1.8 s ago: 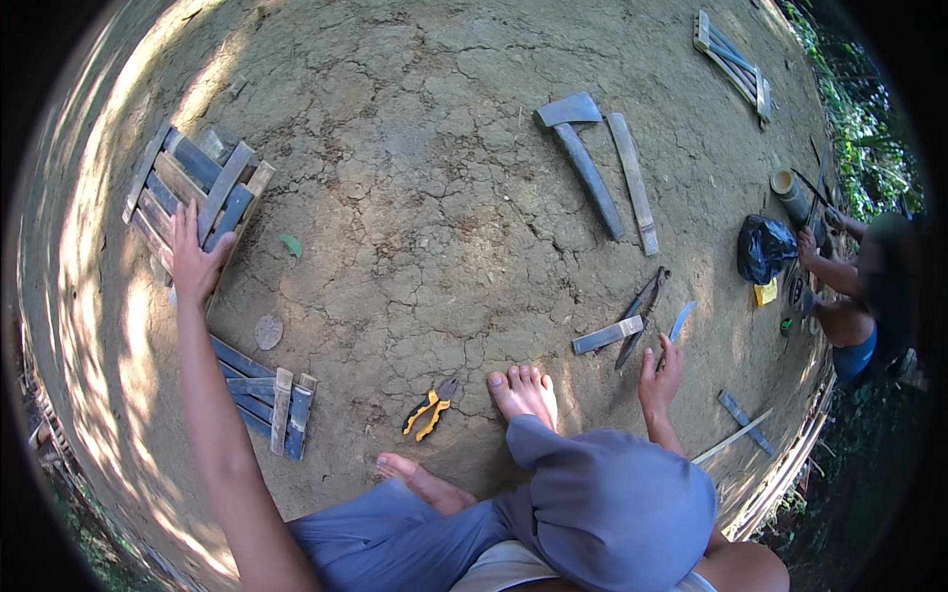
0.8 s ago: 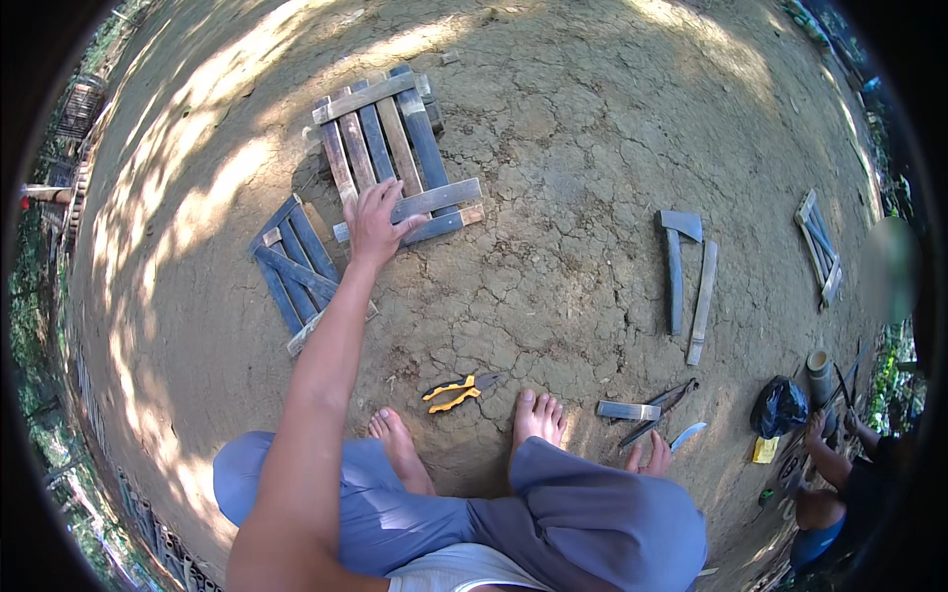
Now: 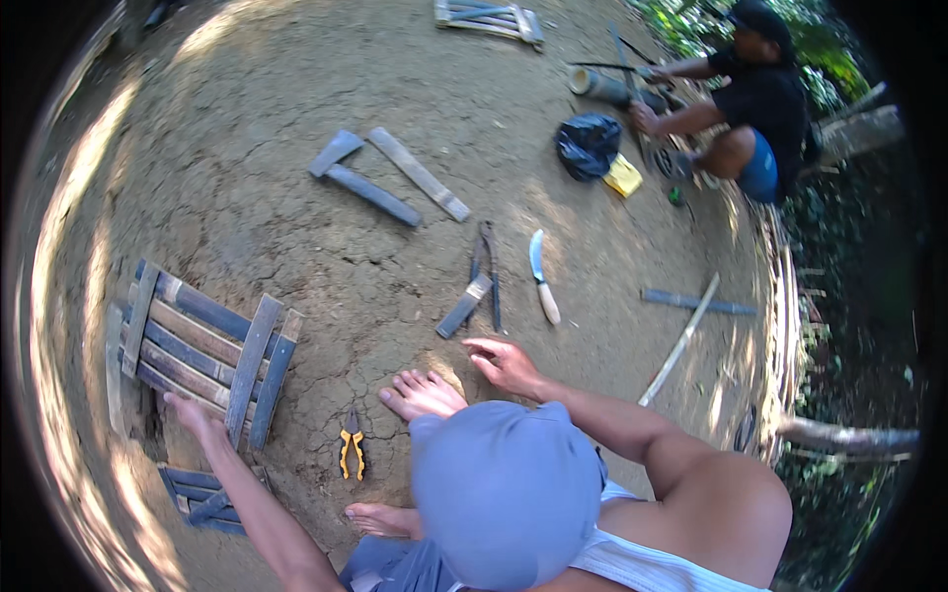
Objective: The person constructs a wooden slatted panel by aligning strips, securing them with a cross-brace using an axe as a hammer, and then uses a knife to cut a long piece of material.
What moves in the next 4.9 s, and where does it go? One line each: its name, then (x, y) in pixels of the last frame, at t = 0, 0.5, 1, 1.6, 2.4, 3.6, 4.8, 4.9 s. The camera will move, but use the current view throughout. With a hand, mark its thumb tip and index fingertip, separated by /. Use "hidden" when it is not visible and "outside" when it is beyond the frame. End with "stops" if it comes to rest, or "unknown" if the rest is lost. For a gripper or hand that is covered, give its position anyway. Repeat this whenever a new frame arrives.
slatted bamboo panel with mixed tan and dark slats: (207, 352) (242, 334) (242, 334) (242, 334) (242, 334) (244, 360) (237, 377) (237, 377)
long dark blue-grey bamboo strip: (698, 303) (698, 303) (698, 303) (698, 303) (696, 297) (395, 246) (313, 328) (317, 325)
thin pale bamboo strip: (683, 340) (683, 340) (681, 367) (690, 321) (687, 366) stops
left hand: (166, 393)/(184, 383) (172, 389)/(174, 386) (183, 405)/(192, 406) (194, 362)/(202, 368) (200, 397)/(207, 417) (248, 387)/(257, 400) (192, 354)/(202, 358) (192, 355)/(202, 360)
right hand: (477, 362)/(465, 343) (606, 399)/(606, 389) (643, 406)/(648, 409) (639, 402)/(624, 416) (641, 294)/(637, 297) (482, 319)/(476, 306) (328, 344)/(302, 298) (333, 344)/(305, 298)

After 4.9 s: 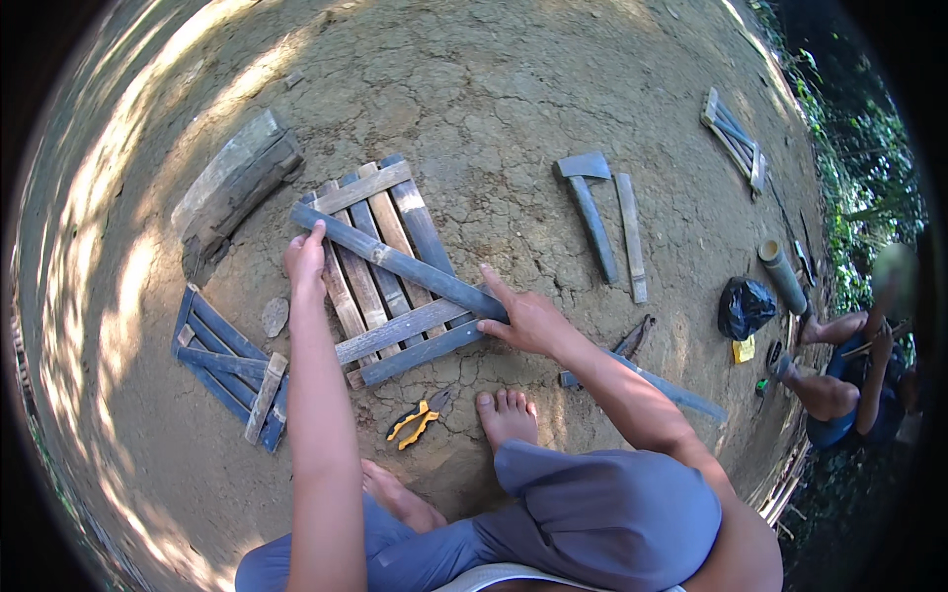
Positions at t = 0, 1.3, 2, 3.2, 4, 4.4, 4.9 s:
long dark blue-grey bamboo strip: (511, 314) (452, 312) (516, 310) (532, 318) (553, 319) (537, 316) (506, 312)
black-bladed hand saw: hidden hidden (796, 240) (773, 285) (756, 344) (648, 451) (645, 416)
left hand: (317, 222)/(321, 232) (281, 257)/(295, 264) (273, 252)/(286, 252) (267, 255)/(287, 258) (345, 270)/(327, 268) (292, 275)/(280, 299) (290, 261)/(309, 268)
right hand: (482, 326)/(485, 269) (707, 284)/(718, 269) (753, 283)/(767, 277) (788, 320)/(813, 305) (757, 365)/(766, 344) (599, 486)/(630, 486) (633, 405)/(655, 398)

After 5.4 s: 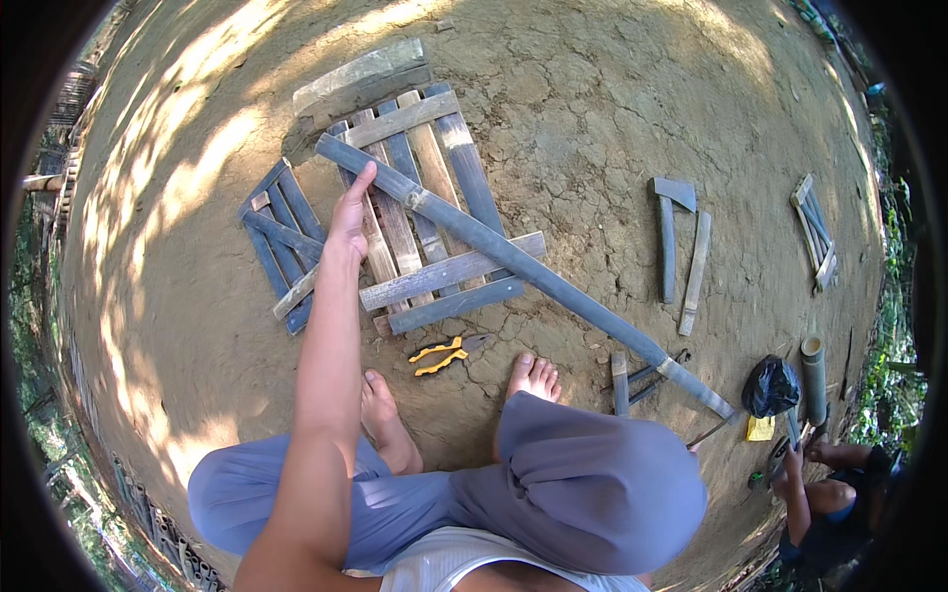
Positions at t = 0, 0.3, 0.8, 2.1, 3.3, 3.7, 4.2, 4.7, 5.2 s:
long dark blue-grey bamboo strip: (530, 269) (532, 264) (552, 273) (532, 262) (516, 259) (497, 248) (487, 238) (494, 240) (497, 241)
curved knife with wooden handle: (646, 361) (633, 313) (631, 328) (640, 330) (655, 308) (458, 124) (396, 156) (381, 162) (378, 162)
left hand: (371, 166)/(385, 177) (375, 163)/(382, 175) (434, 176)/(424, 192) (454, 173)/(456, 160) (482, 171)/(474, 169) (481, 180)/(477, 194) (488, 187)/(487, 197) stops
right hand: (682, 414)/(710, 420) (618, 347)/(638, 328) (623, 353)/(642, 340) (630, 354)/(640, 335) (649, 326)/(656, 312) (504, 143)/(499, 130) (454, 142)/(418, 147) (433, 143)/(402, 151) (430, 145)/(403, 151)

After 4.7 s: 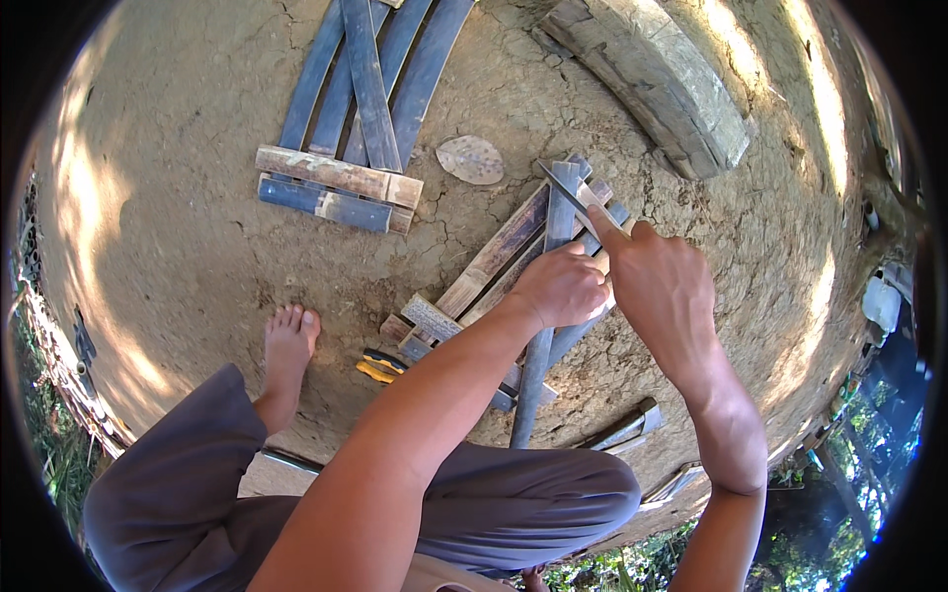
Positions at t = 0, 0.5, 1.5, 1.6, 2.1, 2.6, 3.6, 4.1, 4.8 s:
curved knife with wooden handle: (582, 212) (581, 211) (577, 201) (575, 199) (571, 197) (570, 196) (572, 206) (577, 213) (591, 229)
right hand: (630, 255)/(601, 207) (626, 255)/(601, 209) (621, 245)/(606, 213) (619, 244)/(602, 211) (622, 251)/(590, 200) (620, 249)/(589, 200) (620, 273)/(591, 219) (621, 271)/(594, 223) (633, 279)/(609, 242)

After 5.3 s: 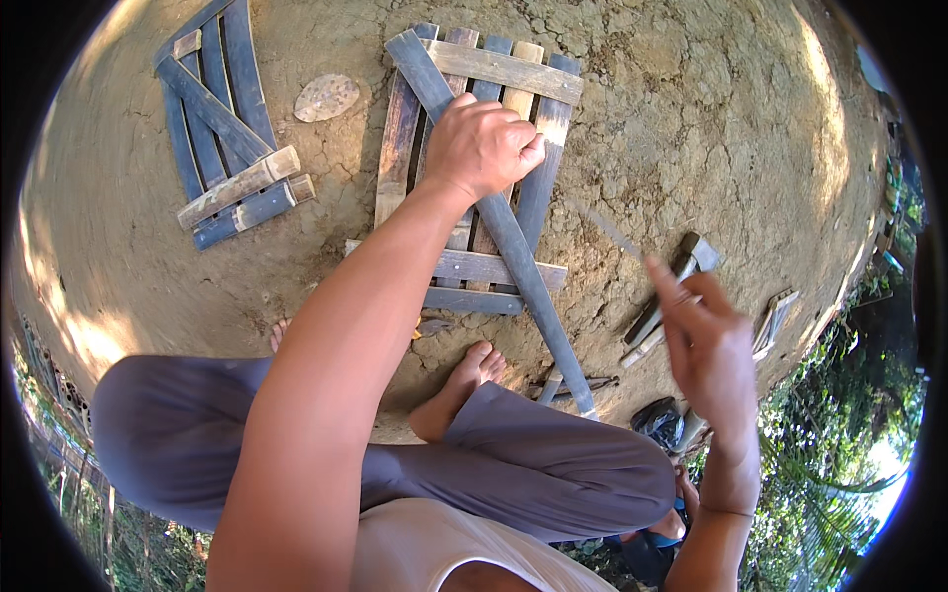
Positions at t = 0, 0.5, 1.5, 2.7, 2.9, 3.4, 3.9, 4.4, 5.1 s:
long dark blue-grey bamboo strip: (515, 252) (516, 247) (515, 248) (530, 267) (532, 270) (530, 271) (528, 270) stops
curved knife with wooden handle: (630, 244) (528, 294) (530, 287) (541, 275) (537, 277) (541, 278) (573, 291) (544, 290) (544, 287)
left hand: (544, 137)/(515, 151) (544, 141)/(523, 152) (546, 141)/(519, 154) (532, 144)/(496, 155) (530, 142)/(496, 152) (526, 140)/(494, 149) (527, 137)/(494, 149) (525, 133)/(502, 148) (526, 129)/(501, 145)
right hand: (673, 301)/(657, 259) (558, 351)/(542, 303) (562, 335)/(546, 293) (594, 292)/(557, 273) (591, 287)/(556, 273) (590, 290)/(562, 272) (601, 322)/(583, 291) (567, 314)/(556, 297) (550, 311)/(543, 303)

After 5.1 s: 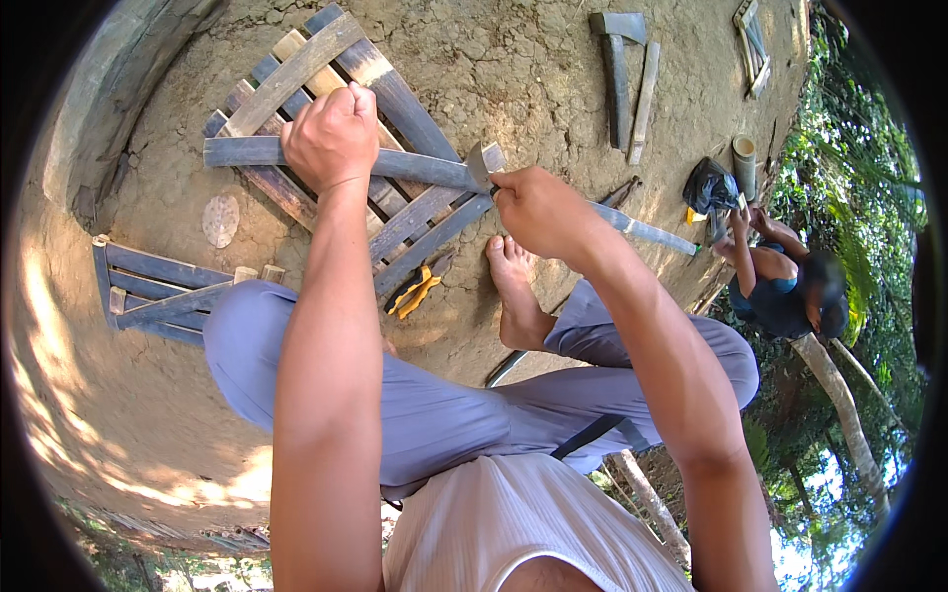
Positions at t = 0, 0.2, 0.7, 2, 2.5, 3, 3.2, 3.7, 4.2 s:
slatted bamboo panel with mixed tan and dark slats: (355, 148) (355, 148) (355, 148) (355, 148) (351, 169) (446, 117) (475, 103) stops
long dark blue-grey bamboo strip: (456, 175) (454, 175) (459, 176) (521, 177) (483, 158) (345, 14) outside hidden hidden
curved knife with wooden handle: (489, 175) (488, 174) (482, 173) (614, 293) (614, 293) hidden hidden hidden hidden
left hand: (353, 87)/(350, 115) (354, 86)/(351, 113) (359, 84)/(351, 107) (355, 176)/(355, 141) (226, 261)/(170, 247) (118, 308)/(72, 344) (102, 295)/(55, 340) unknown
right hand: (502, 198)/(498, 189) (495, 203)/(496, 209) (461, 225)/(473, 221) (591, 281)/(612, 281) (452, 164)/(483, 131) (553, 112)/(559, 112) (620, 166)/(630, 151) (455, 229)/(459, 216) (493, 216)/(505, 210)

